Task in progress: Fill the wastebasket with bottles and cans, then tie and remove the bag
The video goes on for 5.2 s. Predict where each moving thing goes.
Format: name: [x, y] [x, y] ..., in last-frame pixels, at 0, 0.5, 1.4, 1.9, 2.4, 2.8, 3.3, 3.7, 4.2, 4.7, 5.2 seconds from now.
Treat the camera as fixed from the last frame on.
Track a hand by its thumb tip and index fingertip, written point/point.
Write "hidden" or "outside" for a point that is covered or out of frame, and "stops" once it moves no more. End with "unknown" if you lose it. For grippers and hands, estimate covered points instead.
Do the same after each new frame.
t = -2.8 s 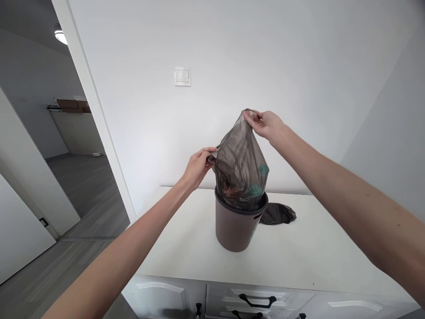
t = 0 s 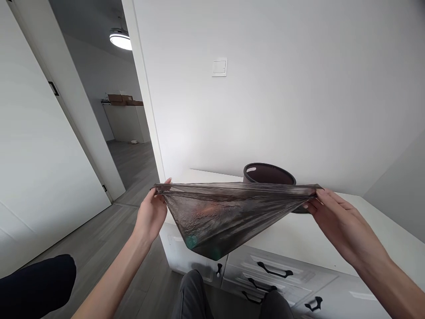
translucent black trash bag filled with bottles and cans: [218, 215] [231, 277] [217, 217] [207, 219] [201, 224] [206, 226] [208, 228] [204, 227] [206, 233] stops
left hand: [160, 186]/[168, 183] [186, 198]/[177, 215] [206, 196]/[211, 174] [199, 195]/[203, 189] [196, 190]/[197, 180] [199, 190]/[202, 183] [200, 203]/[204, 194] [182, 187]/[187, 196] [210, 198]/[209, 203] [202, 195]/[202, 208] [205, 205]/[206, 209]
right hand: [315, 189]/[305, 194] [332, 214]/[324, 228] [237, 188]/[231, 185] [245, 174]/[242, 184] [209, 193]/[203, 189] [192, 208]/[193, 212] [200, 200]/[194, 203] [217, 198]/[214, 201] [210, 203]/[214, 190] [218, 195]/[213, 200] [198, 224]/[195, 209]

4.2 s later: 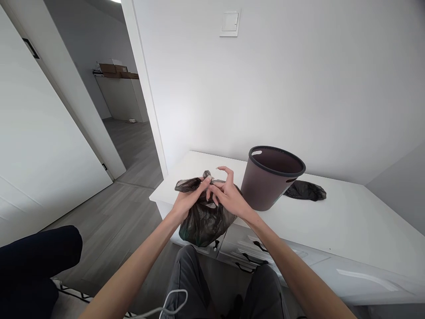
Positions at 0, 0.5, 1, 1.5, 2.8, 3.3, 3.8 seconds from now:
translucent black trash bag filled with bottles and cans: [205, 216] [203, 216] [204, 218] [206, 223] [199, 223] [218, 224] [219, 223]
left hand: [210, 180]/[209, 186] [201, 177]/[200, 190] [204, 188]/[205, 191] [207, 200]/[215, 196] [207, 184]/[208, 190] [221, 211]/[193, 176] [212, 196]/[213, 200]
right hand: [210, 185]/[214, 172] [219, 178]/[213, 183] [196, 207]/[193, 191] unknown

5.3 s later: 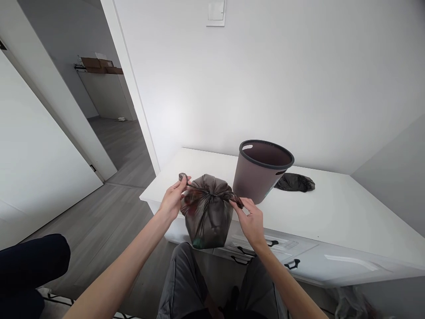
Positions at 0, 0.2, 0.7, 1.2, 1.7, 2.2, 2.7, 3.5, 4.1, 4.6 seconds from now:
translucent black trash bag filled with bottles and cans: [209, 211] [214, 210] [212, 240] [335, 220] [333, 208] [336, 211] stops
empty black trash bag: [295, 183] [295, 183] [295, 183] [295, 183] [295, 183] [295, 183] [295, 183] [292, 178] [289, 200] [279, 243]
left hand: [191, 176]/[194, 181] [194, 178]/[199, 182] [201, 184]/[210, 184] [199, 185]/[198, 188] [198, 185]/[197, 189] [199, 185]/[197, 190] [199, 186]/[196, 194] stops
right hand: [232, 202]/[229, 202] [239, 200]/[239, 200] [223, 214]/[225, 219] [356, 204]/[358, 215] [322, 202]/[340, 195] [267, 198]/[268, 192] [268, 190]/[272, 185] [268, 186]/[273, 187] [263, 221]/[261, 213] [293, 240]/[282, 226]

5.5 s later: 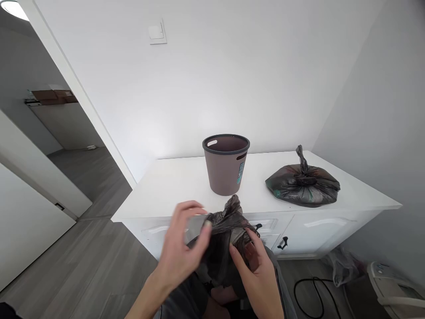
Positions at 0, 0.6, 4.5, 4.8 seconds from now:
empty black trash bag: [224, 239] [218, 232] [212, 135] [220, 135]
left hand: [203, 225]/[202, 210] [175, 210]/[176, 184] [194, 151]/[194, 137] [202, 132]/[204, 132]
right hand: [234, 245]/[241, 226] [235, 254]/[245, 226] [212, 146]/[209, 143] [221, 132]/[217, 130]

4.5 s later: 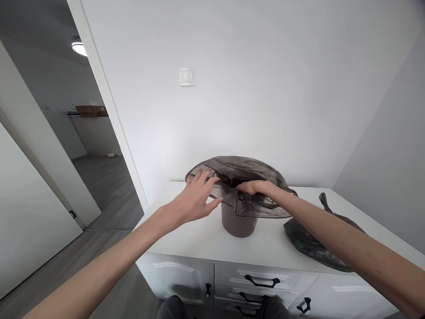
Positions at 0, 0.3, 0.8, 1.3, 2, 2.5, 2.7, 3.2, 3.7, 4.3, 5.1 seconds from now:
empty black trash bag: [239, 182] [248, 183] [245, 185] [245, 193] [242, 199] [232, 200] [233, 199] [265, 181] [282, 178] stops
mauve plastic wastebasket: [239, 208] [239, 208] [239, 208] [239, 208] [239, 208] [239, 208] [239, 204] [269, 185] [282, 184] stops
left hand: [221, 199]/[220, 180] [229, 178]/[228, 173] [226, 168]/[231, 179] [220, 188]/[223, 195] [210, 228]/[217, 227] [200, 234]/[199, 217] [199, 234]/[198, 219] [197, 232]/[197, 222] [198, 230]/[197, 218] [204, 225]/[200, 213] [204, 225]/[199, 213]
right hand: [234, 184]/[231, 180] [246, 175]/[242, 170] [258, 176]/[257, 183] unknown

